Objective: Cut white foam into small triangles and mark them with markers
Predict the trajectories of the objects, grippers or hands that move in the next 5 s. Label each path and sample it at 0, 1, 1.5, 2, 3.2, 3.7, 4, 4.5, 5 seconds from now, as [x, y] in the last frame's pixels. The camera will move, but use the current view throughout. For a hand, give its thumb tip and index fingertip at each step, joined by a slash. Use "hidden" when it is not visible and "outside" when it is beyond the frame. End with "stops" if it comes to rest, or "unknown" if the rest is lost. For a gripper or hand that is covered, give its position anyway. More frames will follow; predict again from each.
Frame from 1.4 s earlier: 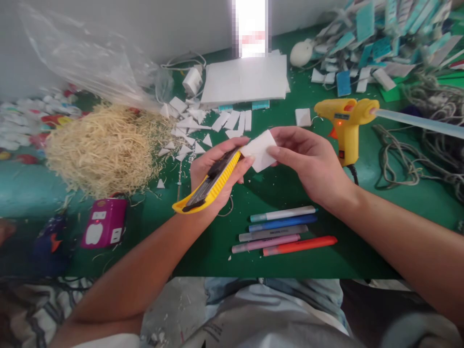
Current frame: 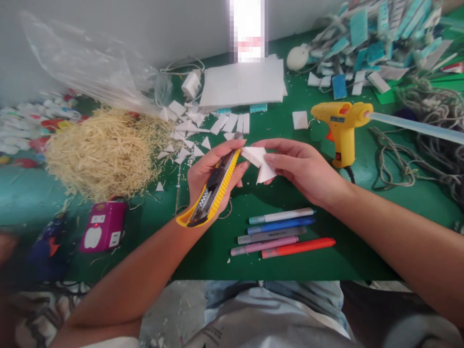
yellow utility knife: [212, 189] [217, 191] [212, 191] [185, 185] hidden [188, 149] [197, 172] [220, 193] [221, 193]
notched white foam piece: [260, 162] [263, 168] [263, 169] [287, 140] [266, 168] stops
white foam triangle offcut: hidden hidden [252, 165] [229, 156] [234, 140] stops
left hand: [250, 163]/[244, 144] [257, 169]/[253, 151] [258, 166]/[249, 151] [239, 150]/[228, 141] unknown
right hand: [257, 162]/[255, 150] [253, 166]/[259, 156] [254, 157]/[266, 165] [273, 129]/[291, 145] [264, 172]/[258, 159] [278, 171]/[255, 157] [279, 167]/[254, 161] [273, 162]/[254, 162] [273, 161]/[254, 162]

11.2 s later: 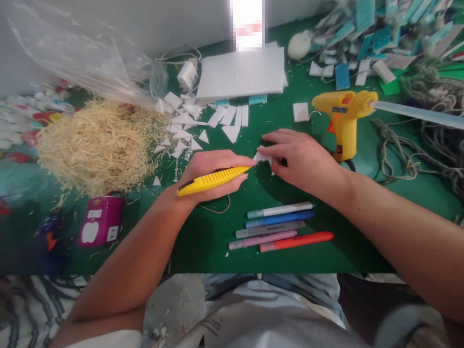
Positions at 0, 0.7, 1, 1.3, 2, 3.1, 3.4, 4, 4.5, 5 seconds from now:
yellow utility knife: [215, 179] [206, 181] [194, 178] [187, 166] [173, 139] [172, 139] [165, 144] [181, 148] [169, 145] [171, 146]
left hand: [245, 174]/[258, 170] [238, 175]/[248, 171] [224, 156]/[234, 148] unknown
right hand: [273, 157]/[254, 155] [273, 157]/[253, 156] [280, 152]/[255, 148] [265, 160]/[253, 148] [265, 155]/[257, 144] [266, 155]/[257, 147] stops

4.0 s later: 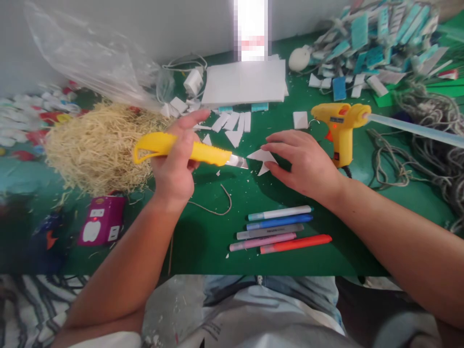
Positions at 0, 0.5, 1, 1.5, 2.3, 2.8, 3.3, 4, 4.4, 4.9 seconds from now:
yellow utility knife: [188, 151] [177, 148] [179, 149] [218, 171] [214, 163] [214, 163] [215, 159] [185, 173] stops
white marker with teal cap: [280, 213] [280, 213] [280, 213] [280, 213] [280, 212] [266, 189] [284, 163] [262, 169] [259, 172] [265, 172]
left hand: [193, 130]/[207, 117] [183, 125]/[198, 139] [213, 131]/[188, 108] [228, 160]/[239, 151] [256, 213]/[246, 214] [256, 187]/[253, 191] [219, 160]/[218, 151] [252, 169]/[248, 167] [250, 172]/[243, 172] [254, 174]/[253, 172]
right hand: [267, 161]/[258, 153] [266, 161]/[257, 154] [266, 161]/[258, 155] [267, 162]/[259, 155] [283, 145]/[268, 135] [258, 190]/[266, 183] [274, 161]/[272, 159] [262, 171]/[248, 161] [255, 175]/[247, 167] [259, 175]/[258, 173]

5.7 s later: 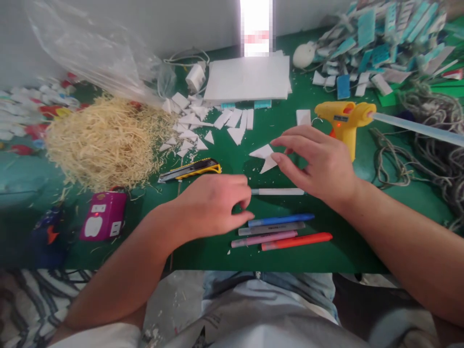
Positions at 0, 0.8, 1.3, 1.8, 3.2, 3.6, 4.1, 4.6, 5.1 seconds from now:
pink marker: [265, 239] [268, 228] [270, 169] [273, 165] [274, 165] [277, 164] [287, 153] [303, 129] [304, 144]
translucent pink marker cap: [239, 243] [243, 201] [246, 172] [254, 164] [254, 163] [257, 162] [237, 158] hidden hidden
left hand: [245, 210]/[237, 211] [225, 219]/[229, 229] [247, 172]/[250, 170] [248, 159]/[249, 149] [222, 123]/[226, 118] [265, 166]/[263, 160] [239, 160]/[238, 158] [255, 168]/[254, 154] [250, 170]/[257, 143]
right hand: [272, 153]/[268, 149] [271, 153]/[265, 149] [262, 176]/[259, 164] [267, 165]/[261, 164] [266, 164]/[260, 164] [267, 167]/[265, 166] [273, 154]/[270, 151] [308, 131]/[279, 116] [284, 128]/[273, 133]

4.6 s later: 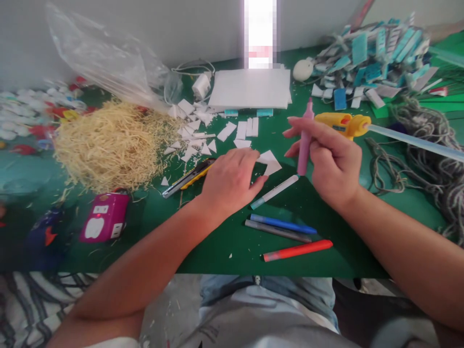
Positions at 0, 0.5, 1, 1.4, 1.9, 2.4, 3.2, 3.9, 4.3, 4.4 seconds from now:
notched white foam piece: [270, 162] [261, 165] [260, 166] [260, 166] [260, 166] [262, 166] stops
white marker with teal cap: [275, 191] [275, 191] [276, 191] [285, 210] [292, 216] [276, 213] stops
pink marker: [305, 138] [306, 152] [307, 147] [305, 149] [305, 149] [300, 152] [297, 154] [300, 159] [296, 154] [300, 158]
gray marker: [278, 231] [278, 231] [278, 231] [278, 231] [288, 230] [273, 227] stops
red marker: [298, 250] [298, 250] [298, 250] [298, 250] [293, 239] [290, 236] stops
left hand: [258, 173]/[257, 160] [253, 175]/[260, 149] [275, 195]/[269, 191] [265, 202]/[275, 213] [286, 239]/[302, 214] [257, 173]/[262, 150] [258, 175]/[262, 154] stops
right hand: [310, 140]/[283, 125] [287, 136]/[277, 140] [280, 141]/[285, 145] [282, 142]/[283, 144] [282, 143]/[283, 145] [278, 148]/[283, 156] [278, 149]/[280, 157] [276, 153]/[283, 165] stops

